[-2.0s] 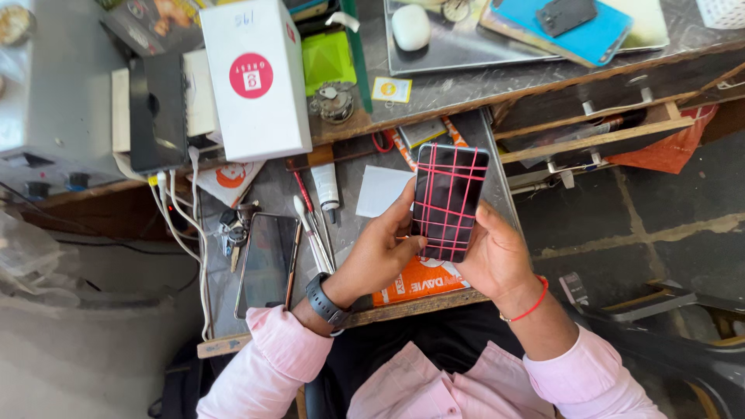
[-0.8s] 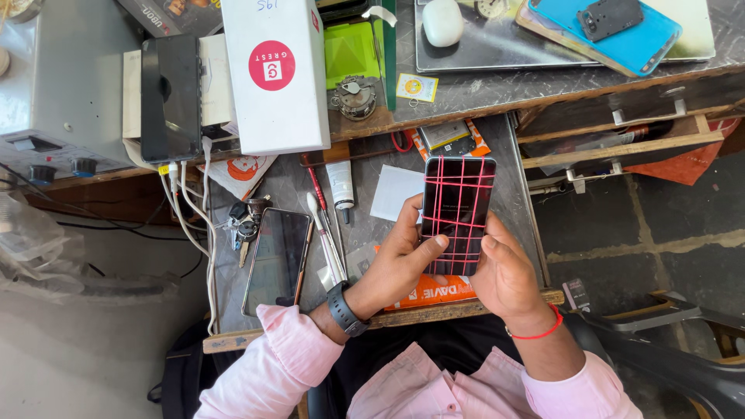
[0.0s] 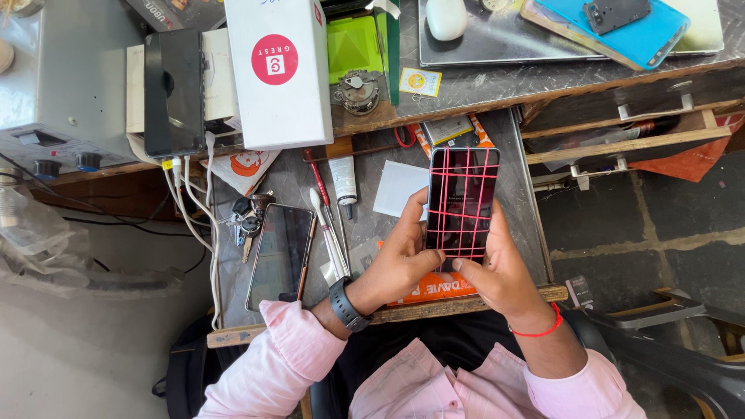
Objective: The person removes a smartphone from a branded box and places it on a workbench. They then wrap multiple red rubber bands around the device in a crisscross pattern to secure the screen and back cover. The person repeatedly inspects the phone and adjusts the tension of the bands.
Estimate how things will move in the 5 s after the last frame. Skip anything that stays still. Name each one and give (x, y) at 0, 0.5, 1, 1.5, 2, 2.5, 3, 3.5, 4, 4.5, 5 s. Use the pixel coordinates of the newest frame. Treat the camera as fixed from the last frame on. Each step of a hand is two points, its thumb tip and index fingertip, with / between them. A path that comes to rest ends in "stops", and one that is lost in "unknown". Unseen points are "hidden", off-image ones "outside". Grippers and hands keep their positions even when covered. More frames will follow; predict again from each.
smartphone wrapped in red rubber bands: (461, 209) (461, 212) (466, 220) (465, 220) (464, 220) (464, 218) (462, 221) (468, 223) (465, 223) (490, 258) (491, 261)
left hand: (442, 255)/(442, 186) (442, 239)/(448, 190) (446, 243)/(462, 213) (441, 254)/(459, 204) (442, 263)/(452, 197) (437, 261)/(450, 191) (455, 269)/(450, 189) (456, 271)/(453, 191) (453, 271)/(455, 197) (478, 288)/(484, 235) (476, 295)/(483, 250)
right hand: (452, 260)/(471, 186) (469, 259)/(466, 195) (481, 232)/(467, 204) (473, 246)/(465, 205) (481, 256)/(466, 203) (482, 261)/(465, 203) (474, 270)/(464, 202) (473, 272)/(469, 205) (473, 262)/(467, 205) (604, 216)/(518, 206) (602, 217)/(534, 218)

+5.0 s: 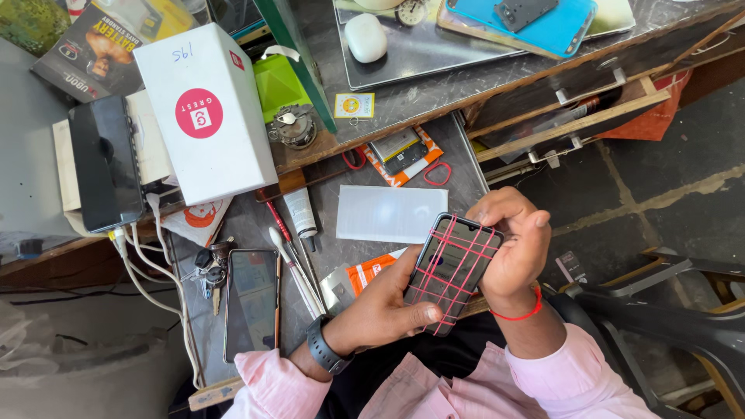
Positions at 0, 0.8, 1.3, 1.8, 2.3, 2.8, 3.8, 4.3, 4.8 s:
smartphone wrapped in red rubber bands: (452, 272) (452, 270) (457, 284) (458, 287) (434, 255) (395, 227) stops
left hand: (441, 310)/(448, 259) (438, 304)/(449, 251) (428, 319)/(451, 263) (428, 329)/(455, 279) (430, 296)/(428, 243) (390, 258)/(383, 210) (395, 263)/(391, 218) stops
right hand: (543, 215)/(484, 223) (509, 214)/(479, 218) (546, 236)/(495, 243) (550, 235)/(500, 244) (499, 233)/(461, 198) (411, 293)/(415, 201) (438, 294)/(416, 205) (434, 265)/(416, 211) (431, 286)/(414, 212)

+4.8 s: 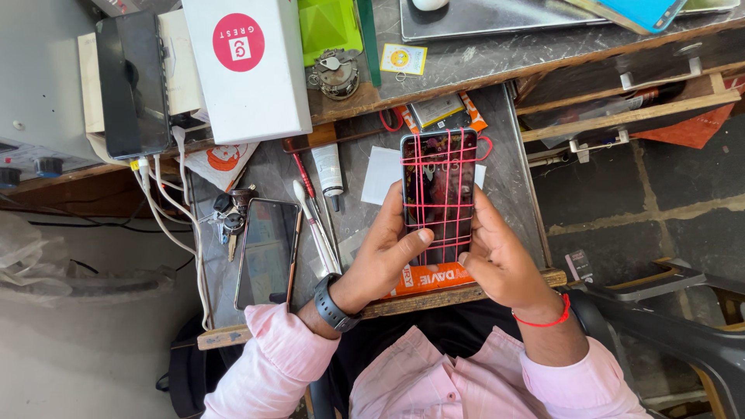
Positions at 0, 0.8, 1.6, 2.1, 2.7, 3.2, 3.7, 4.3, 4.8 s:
smartphone wrapped in red rubber bands: (438, 197) (443, 195) (439, 200) (441, 200) (441, 199) (445, 202) (453, 208) stops
left hand: (431, 232)/(431, 180) (438, 240)/(431, 180) (430, 236)/(430, 179) (430, 235)/(430, 180) (432, 241)/(431, 180) (432, 241)/(435, 182) (435, 246)/(441, 186) stops
right hand: (462, 260)/(456, 179) (431, 252)/(455, 173) (463, 242)/(458, 182) (463, 263)/(459, 182) (431, 273)/(467, 169) (434, 269)/(470, 174) (453, 251)/(502, 168) (475, 215)/(494, 162) (448, 256)/(496, 161)

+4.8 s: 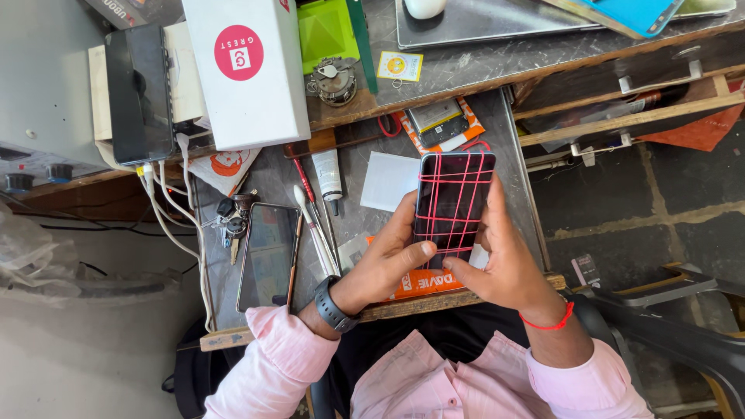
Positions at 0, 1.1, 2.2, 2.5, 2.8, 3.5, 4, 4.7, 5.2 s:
smartphone wrapped in red rubber bands: (451, 209) (459, 223) (464, 237) (465, 239) (464, 241) (455, 224) (463, 220) stops
left hand: (436, 245)/(440, 189) (434, 265)/(448, 200) (409, 261)/(449, 214) (411, 263)/(451, 218) (410, 264)/(451, 221) (410, 254)/(444, 207) (438, 250)/(456, 206) (445, 249)/(449, 199) (436, 253)/(447, 192)
right hand: (447, 260)/(493, 166) (458, 274)/(504, 183) (460, 293)/(493, 207) (461, 295)/(496, 211) (462, 297)/(498, 213) (454, 277)/(494, 183) (461, 239)/(481, 185) (470, 254)/(480, 184) (471, 252)/(485, 181)

